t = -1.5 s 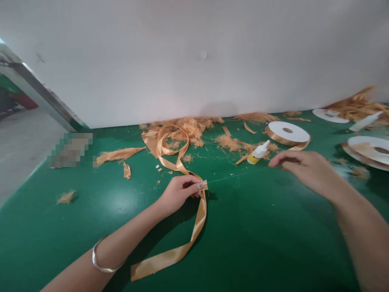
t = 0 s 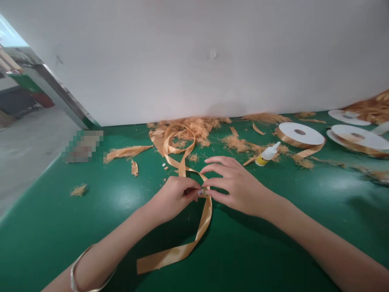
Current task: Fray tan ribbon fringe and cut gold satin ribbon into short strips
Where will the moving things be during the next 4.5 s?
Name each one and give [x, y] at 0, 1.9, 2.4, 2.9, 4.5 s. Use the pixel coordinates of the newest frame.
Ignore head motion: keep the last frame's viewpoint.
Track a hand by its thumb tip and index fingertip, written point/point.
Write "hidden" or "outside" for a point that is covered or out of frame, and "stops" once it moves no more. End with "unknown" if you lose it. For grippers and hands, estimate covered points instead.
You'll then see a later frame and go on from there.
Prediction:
long gold satin ribbon: [198, 185] [193, 184] [192, 184] [193, 170] [190, 161]
red and yellow handled scissors: hidden hidden hidden [305, 179] [247, 168]
left hand: [201, 190]/[202, 196] [193, 187]/[195, 190] [192, 186]/[196, 187] [194, 169]/[188, 159] [195, 158]/[185, 154]

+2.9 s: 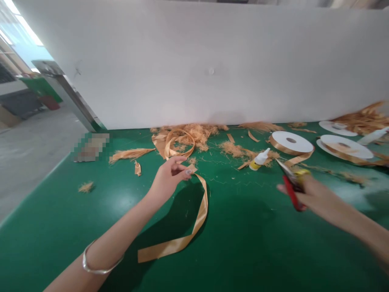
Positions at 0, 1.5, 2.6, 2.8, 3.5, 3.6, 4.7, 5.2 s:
long gold satin ribbon: [192, 170] [189, 162] [192, 162] [193, 162] [197, 165] stops
red and yellow handled scissors: [292, 181] [239, 170] [235, 187] [234, 189] [226, 186] stops
left hand: [193, 169]/[188, 160] [194, 159]/[186, 156] [194, 160]/[185, 154] [196, 160]/[186, 155] [200, 164]/[190, 157] stops
right hand: [264, 185]/[280, 189] [232, 179]/[241, 179] [228, 191]/[252, 200] [228, 195]/[251, 202] [219, 191]/[243, 199] [219, 191]/[243, 199] [224, 193]/[239, 203] [226, 188]/[241, 204]

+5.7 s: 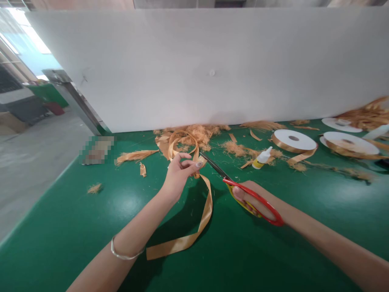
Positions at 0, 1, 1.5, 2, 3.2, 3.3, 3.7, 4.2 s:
long gold satin ribbon: [201, 163] [203, 165] [202, 169] [201, 176] [205, 185] [206, 185] [206, 185] [206, 182]
red and yellow handled scissors: [232, 184] [232, 185] [264, 190] [339, 184] stops
left hand: [202, 162]/[190, 159] [205, 166]/[193, 161] [205, 169]/[192, 164] [210, 183]/[198, 175] [205, 188]/[200, 183] [206, 187]/[203, 186] [204, 184]/[205, 188] [202, 183]/[204, 187]
right hand: [233, 187]/[247, 204] [229, 191]/[249, 204] [263, 195]/[273, 199] [327, 178]/[329, 182] [211, 178]/[211, 182] [212, 176]/[212, 181] [214, 171]/[214, 176] [242, 140]/[244, 148]

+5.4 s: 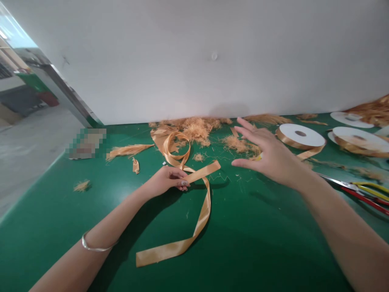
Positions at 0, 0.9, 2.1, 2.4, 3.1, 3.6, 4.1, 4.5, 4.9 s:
long gold satin ribbon: [196, 176] [196, 178] [195, 178] [195, 179] [191, 182] [191, 184] [191, 185] [190, 187] [190, 172]
right hand: [234, 157]/[233, 126] [239, 160]/[237, 135] [245, 140]/[270, 99] [295, 117]/[270, 101] [237, 159]/[239, 150] [245, 147]/[249, 126] [269, 123]/[264, 159] [238, 160]/[242, 114] [241, 143]/[252, 111]

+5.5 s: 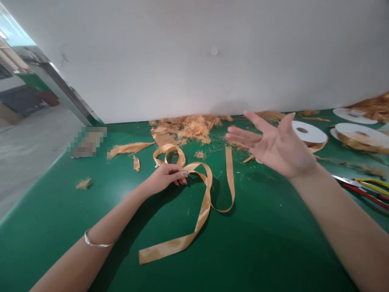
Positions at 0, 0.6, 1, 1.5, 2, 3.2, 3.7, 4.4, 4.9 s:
long gold satin ribbon: [191, 168] [192, 169] [192, 169] [194, 172] [191, 176] [191, 176] [195, 171] stops
left hand: [188, 172]/[187, 180] [188, 174]/[187, 180] [188, 174]/[187, 181] [189, 173]/[188, 180] [187, 172]/[187, 179] [187, 172]/[186, 179] [183, 163]/[186, 179] stops
right hand: [285, 114]/[246, 112] [252, 131]/[273, 97] [288, 110]/[246, 120] [245, 141]/[251, 105] [265, 121]/[266, 109] unknown

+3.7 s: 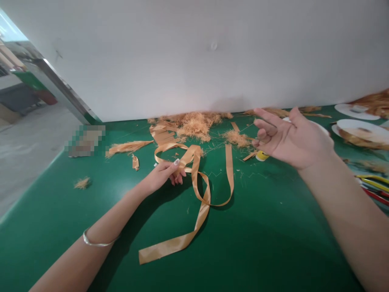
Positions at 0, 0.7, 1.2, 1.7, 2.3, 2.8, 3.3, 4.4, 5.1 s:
right hand: [294, 105]/[256, 111] [299, 102]/[264, 109] [304, 98]/[261, 105] [278, 120]/[312, 74] [306, 96]/[262, 106] [262, 125]/[288, 86] [281, 114]/[365, 57] unknown

